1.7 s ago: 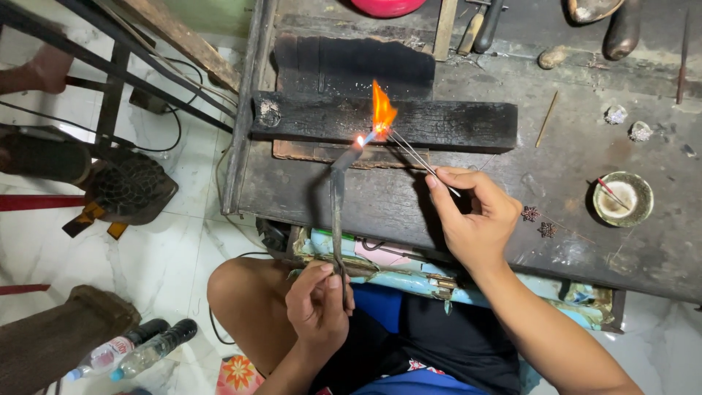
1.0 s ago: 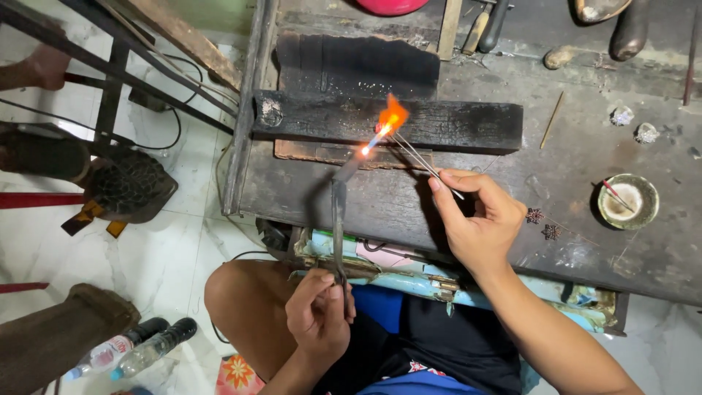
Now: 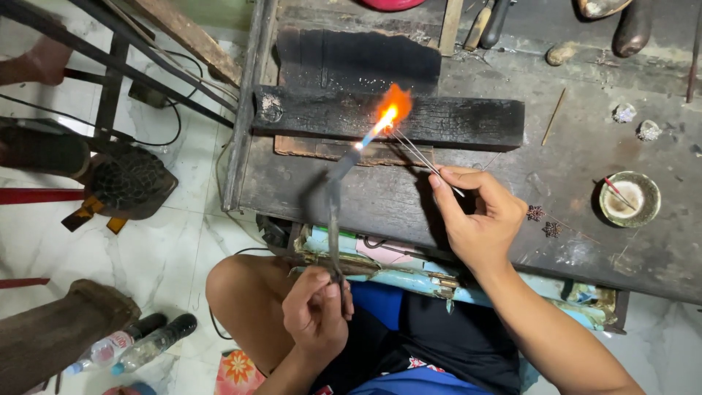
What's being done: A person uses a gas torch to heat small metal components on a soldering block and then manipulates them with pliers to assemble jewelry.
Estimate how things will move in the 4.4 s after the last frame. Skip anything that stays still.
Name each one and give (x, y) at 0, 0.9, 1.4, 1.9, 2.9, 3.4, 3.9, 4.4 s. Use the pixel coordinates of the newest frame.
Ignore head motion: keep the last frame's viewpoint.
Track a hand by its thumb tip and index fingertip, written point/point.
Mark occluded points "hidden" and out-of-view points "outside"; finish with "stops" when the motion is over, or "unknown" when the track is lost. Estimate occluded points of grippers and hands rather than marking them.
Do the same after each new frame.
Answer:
gas torch with bent metal neck: (333, 216) (338, 215) (338, 211) (345, 206) (334, 221) (337, 211) (346, 203) (289, 200)
curved steel tweezers: (427, 163) (427, 163) (426, 162) (428, 163) (430, 164) (429, 163) (428, 164) (456, 169)
left hand: (330, 288)/(330, 280) (333, 285)/(333, 274) (334, 281)/(333, 269) (339, 275)/(338, 263) (332, 292)/(328, 282) (337, 282)/(334, 272) (340, 270)/(340, 260) (286, 259)/(308, 271)
right hand: (436, 178)/(444, 180) (436, 178)/(444, 180) (436, 178)/(445, 180) (437, 178)/(446, 180) (438, 176)/(447, 179) (439, 177)/(446, 181) (439, 178)/(448, 182) (467, 190)/(475, 192)

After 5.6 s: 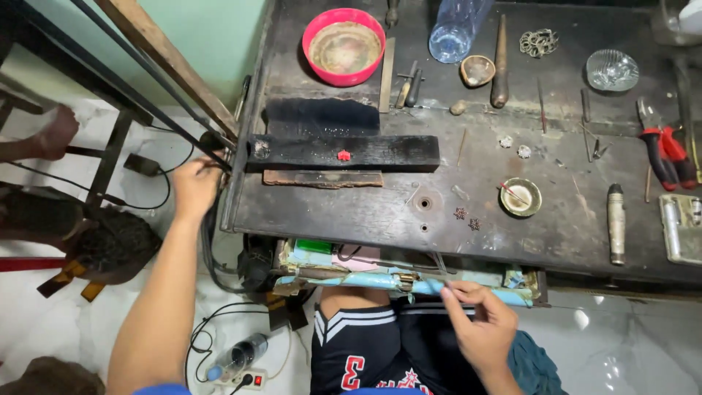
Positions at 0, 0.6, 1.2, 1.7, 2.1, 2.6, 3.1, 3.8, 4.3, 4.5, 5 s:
curved steel tweezers: (445, 276) (347, 253) (309, 160) (321, 165) (322, 167) (327, 175) (352, 193) (341, 105) (336, 58) (330, 54) (323, 53)
small ornate metal jewelry piece: (343, 156) (343, 156) (343, 156) (343, 156) (343, 156) (354, 166) (386, 185) (346, 49) hidden hidden hidden
light blue workbench drawer: (406, 274) (404, 276) (407, 309) stops
left hand: (213, 168)/(219, 161) (347, 251)/(361, 254) (305, 172)/(305, 169) (315, 170)/(313, 189) (316, 171)/(313, 191) (315, 186)/(325, 189) (336, 202)/(347, 205) (315, 61)/(318, 61) (311, 68)/(315, 71) (312, 54)/(316, 64) (302, 49)/(308, 48)
right hand: (444, 291)/(451, 300) (378, 288)/(384, 273) (413, 369)/(414, 353) (494, 305)/(501, 292) (497, 294)/(500, 297) (497, 294)/(501, 298) (497, 295)/(500, 299) (498, 294)/(503, 296) (492, 299)/(499, 298) stops

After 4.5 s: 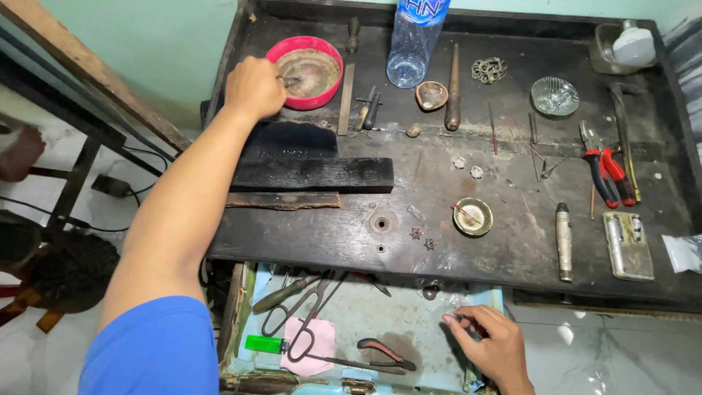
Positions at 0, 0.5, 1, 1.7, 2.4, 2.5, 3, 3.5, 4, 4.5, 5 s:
curved steel tweezers: (287, 81) (283, 80) (282, 77) (261, 42) (300, 228) (301, 229) (296, 228) (292, 226) (283, 233) stops
small ornate metal jewelry piece: hidden hidden hidden (285, 36) (329, 223) (329, 226) (344, 91) (316, 165) (336, 211) (354, 254) (379, 248)
left hand: (271, 82)/(276, 90) (260, 76)/(268, 76) (257, 75)/(262, 72) (246, 52)/(251, 77) (282, 239)/(288, 246) (279, 242)/(285, 249) (277, 241)/(279, 236) (292, 241)/(286, 223) (188, 170)/(198, 180) (347, 252)/(350, 235) (306, 331)/(287, 311)
right hand: (447, 320)/(456, 318) (447, 320)/(455, 317) (449, 317)/(456, 318) (450, 319)/(456, 319) (367, 258)/(366, 231) (339, 243)/(335, 210) (311, 113)/(314, 102) (306, 178)/(308, 163) (338, 222)/(346, 208) (362, 262)/(364, 241) (384, 255)/(386, 253)

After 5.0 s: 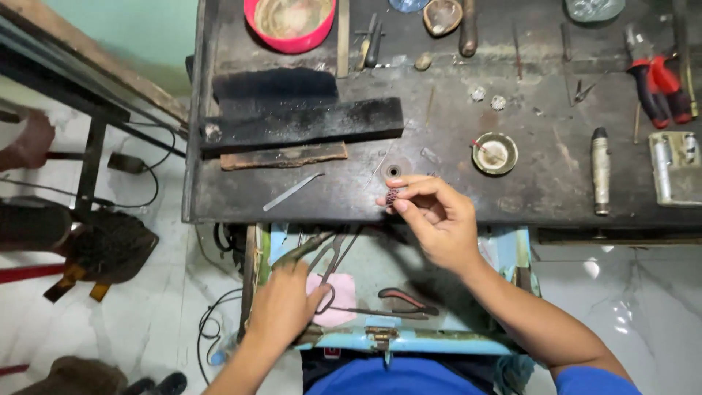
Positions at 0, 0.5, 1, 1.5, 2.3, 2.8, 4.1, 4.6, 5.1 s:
small ornate metal jewelry piece: (393, 197) (453, 196) (452, 199) (441, 204) (438, 207) (440, 207) (426, 208) (435, 209) (437, 212)
loop-handled metal shears: (328, 269) (347, 280) (404, 250) (398, 244) (393, 246) (392, 245) (324, 246) stops
slim flat metal file: (378, 313) (378, 313) (378, 313) (378, 313) (378, 313) (378, 313) (378, 313) (362, 294) (340, 269)
left hand: (328, 287)/(307, 269) (328, 301)/(327, 289) (396, 278)/(389, 275) (385, 275)/(376, 276) (384, 276)/(371, 279) (383, 275)/(366, 282) (398, 273)/(403, 270) (346, 315)/(357, 322) (354, 275)/(360, 277)
right hand: (398, 204)/(399, 202) (448, 209)/(467, 201) (449, 212)/(460, 210) (440, 215)/(446, 216) (437, 216)/(446, 221) (439, 219)/(448, 224) (426, 214)/(438, 205) (435, 218)/(446, 209) (436, 219)/(461, 210)

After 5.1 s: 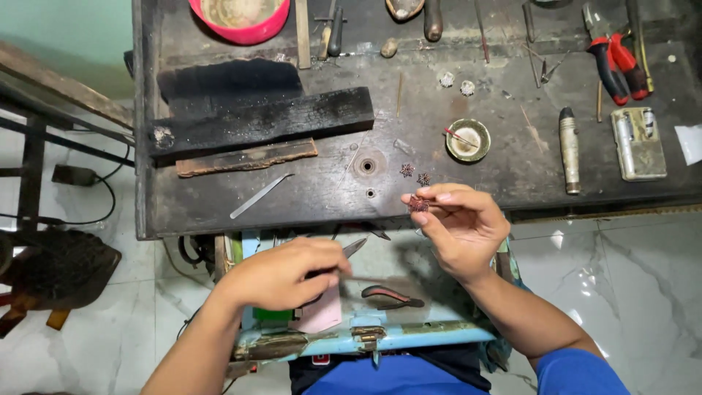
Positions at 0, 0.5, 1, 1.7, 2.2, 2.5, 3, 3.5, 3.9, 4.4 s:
small ornate metal jewelry piece: (418, 204) (414, 197) (407, 203) (411, 206) (415, 206) (419, 207) (419, 205) (427, 221) (426, 225) (425, 216)
slim flat metal file: (320, 272) (391, 223) (389, 221) (391, 223) (393, 222) (392, 219) (394, 217) (368, 238) (363, 242) (364, 231)
left hand: (336, 277)/(342, 278) (392, 236)/(404, 203) (388, 234)/(398, 198) (388, 238)/(395, 206) (389, 237)/(399, 210) (389, 232)/(404, 207) (389, 231)/(405, 202) (390, 240)/(408, 216) (383, 247)/(403, 225) (379, 241)/(397, 216)
right hand: (418, 211)/(442, 200) (408, 208)/(426, 202) (404, 212)/(417, 212) (409, 209)/(420, 218) (412, 208)/(425, 218) (417, 206)/(428, 215) (413, 210)/(428, 210) (419, 216)/(435, 228) (422, 217)/(435, 230) (420, 217)/(436, 221)

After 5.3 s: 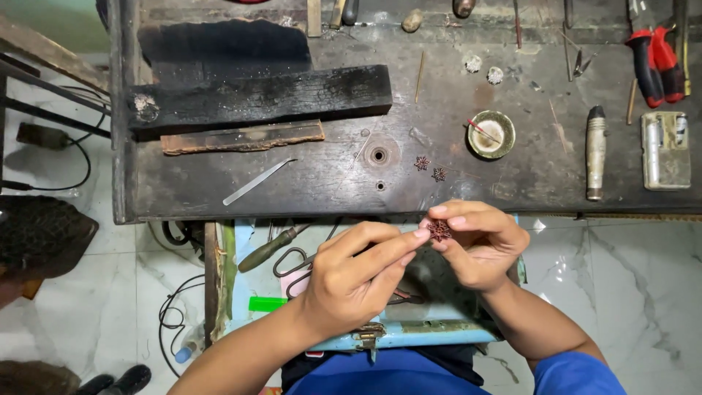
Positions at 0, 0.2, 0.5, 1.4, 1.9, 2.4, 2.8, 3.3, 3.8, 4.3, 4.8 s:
small ornate metal jewelry piece: (439, 229) (435, 232) (431, 233) (430, 235) (448, 213) (448, 218) (446, 217) (437, 214) (435, 211) stops
loop-handled metal shears: (302, 267) (302, 267) (302, 267) (302, 267) (302, 267) (356, 291) (378, 310) (376, 293) (373, 292) (371, 290) (367, 298)
left hand: (404, 249)/(421, 235) (401, 250)/(417, 239) (395, 245)/(413, 235) (394, 252)/(407, 240) (315, 291)/(312, 276) (320, 326)/(314, 303) (338, 349)/(310, 349) (335, 337)/(302, 342) (337, 337)/(302, 346) (341, 335)/(306, 341) (338, 334)/(301, 357)
right hand: (436, 240)/(453, 224) (434, 242)/(451, 227) (430, 242)/(449, 231) (429, 243)/(446, 230) (446, 226)/(458, 203) (446, 234)/(460, 212) (447, 233)/(464, 219) (442, 232)/(455, 224) (441, 226)/(453, 222) (439, 224)/(451, 220) (435, 222)/(447, 221)

